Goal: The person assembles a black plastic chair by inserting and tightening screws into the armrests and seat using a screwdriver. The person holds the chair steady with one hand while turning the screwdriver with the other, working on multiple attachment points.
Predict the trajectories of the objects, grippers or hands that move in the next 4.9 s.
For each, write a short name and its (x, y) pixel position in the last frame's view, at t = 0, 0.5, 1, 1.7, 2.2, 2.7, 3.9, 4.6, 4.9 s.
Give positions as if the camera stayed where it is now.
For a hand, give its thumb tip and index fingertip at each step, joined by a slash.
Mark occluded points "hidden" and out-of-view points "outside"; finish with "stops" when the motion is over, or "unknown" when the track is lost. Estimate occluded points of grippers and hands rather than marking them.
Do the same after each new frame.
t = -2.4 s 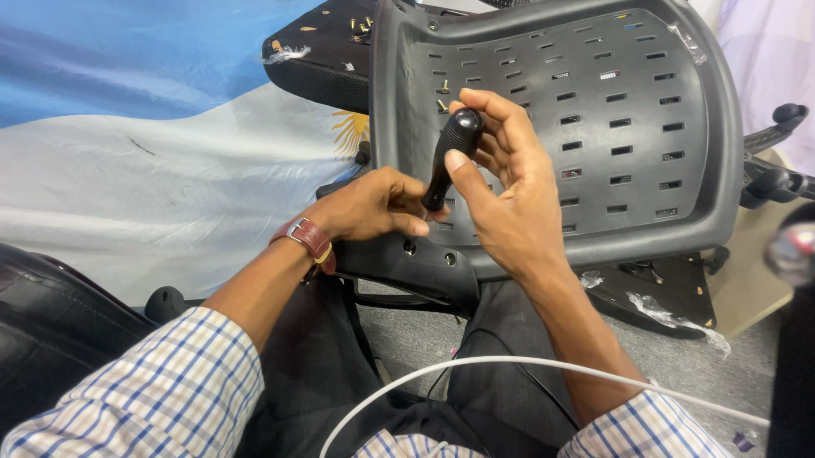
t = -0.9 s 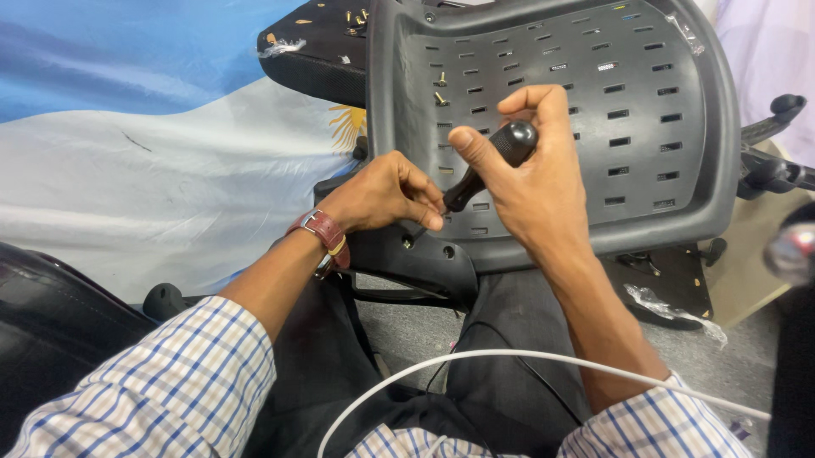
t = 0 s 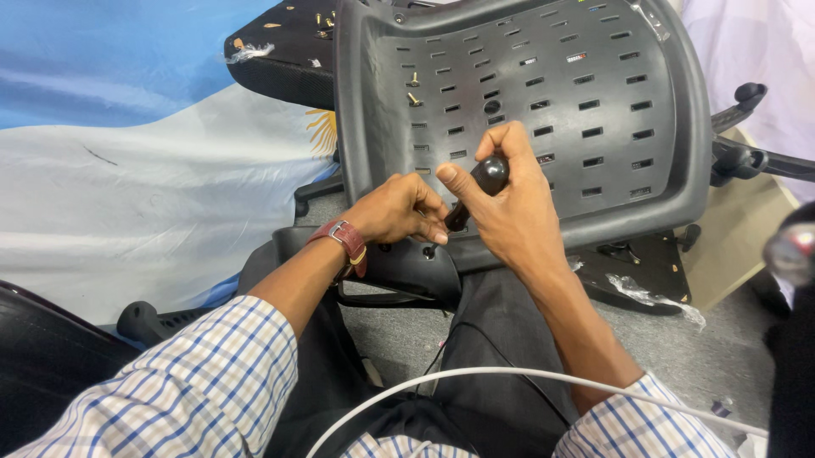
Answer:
left hand: (445, 241)/(445, 227) (437, 241)/(436, 233) (437, 248)/(453, 242) (446, 244)/(454, 236) (446, 237)/(459, 233) (440, 243)/(466, 228) (448, 235)/(471, 211) (441, 237)/(455, 212) (446, 234)/(463, 222)
right hand: (440, 166)/(484, 161) (446, 173)/(477, 186) (444, 206)/(469, 193) (444, 196)/(478, 179) (457, 198)/(462, 160) (476, 227)/(452, 206) (460, 198)/(478, 177) (446, 173)/(487, 194) (472, 217)/(449, 195)

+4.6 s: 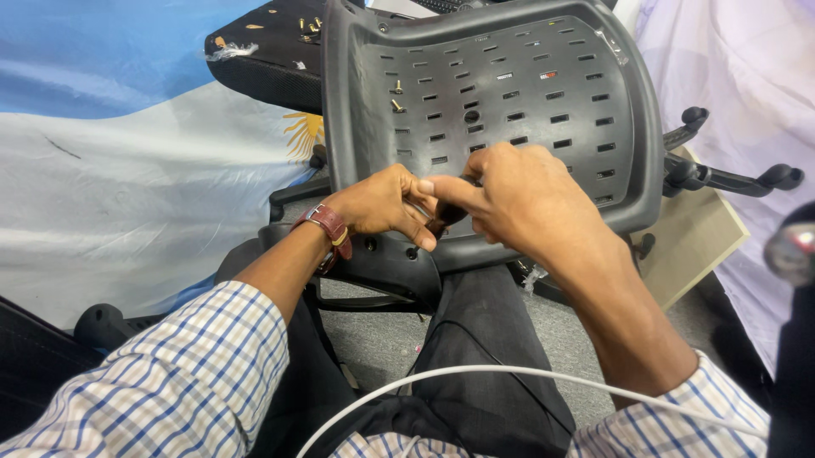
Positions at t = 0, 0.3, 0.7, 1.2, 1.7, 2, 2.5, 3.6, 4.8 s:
left hand: (428, 248)/(441, 225) (433, 246)/(449, 235) (431, 254)/(437, 228) (433, 262)/(463, 235) (441, 252)/(413, 211) (420, 258)/(446, 233) (417, 255)/(424, 242) (408, 261)/(405, 240) (423, 260)/(418, 240)
right hand: (436, 184)/(474, 206) (460, 227)/(438, 207) (448, 166)/(479, 201) (455, 222)/(456, 193) (446, 151)/(481, 175) (445, 224)/(444, 197) (435, 162)/(473, 186) (437, 203)/(453, 191) (447, 165)/(476, 159)

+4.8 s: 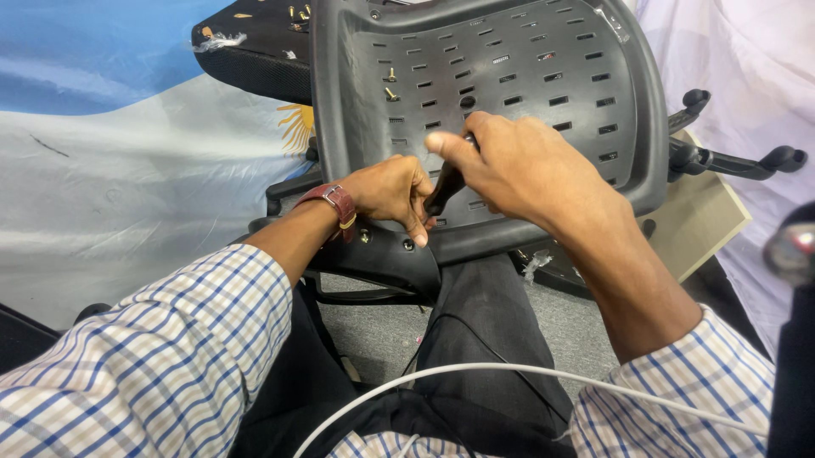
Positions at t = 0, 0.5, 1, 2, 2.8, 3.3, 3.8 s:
black-handled screwdriver: (448, 182) (446, 178) (447, 179) (440, 174) (447, 176) (445, 164) (439, 162)
left hand: (422, 243)/(416, 224) (415, 237)/(412, 222) (412, 230)/(416, 216) (415, 240)/(408, 221) (415, 235)/(409, 218) (418, 235)/(409, 223) (417, 238)/(390, 221)
right hand: (441, 143)/(470, 138) (421, 171)/(428, 126) (461, 182)/(442, 165) (425, 148)/(473, 139) (444, 128)/(474, 156) (436, 134)/(473, 146) (430, 126)/(469, 125)

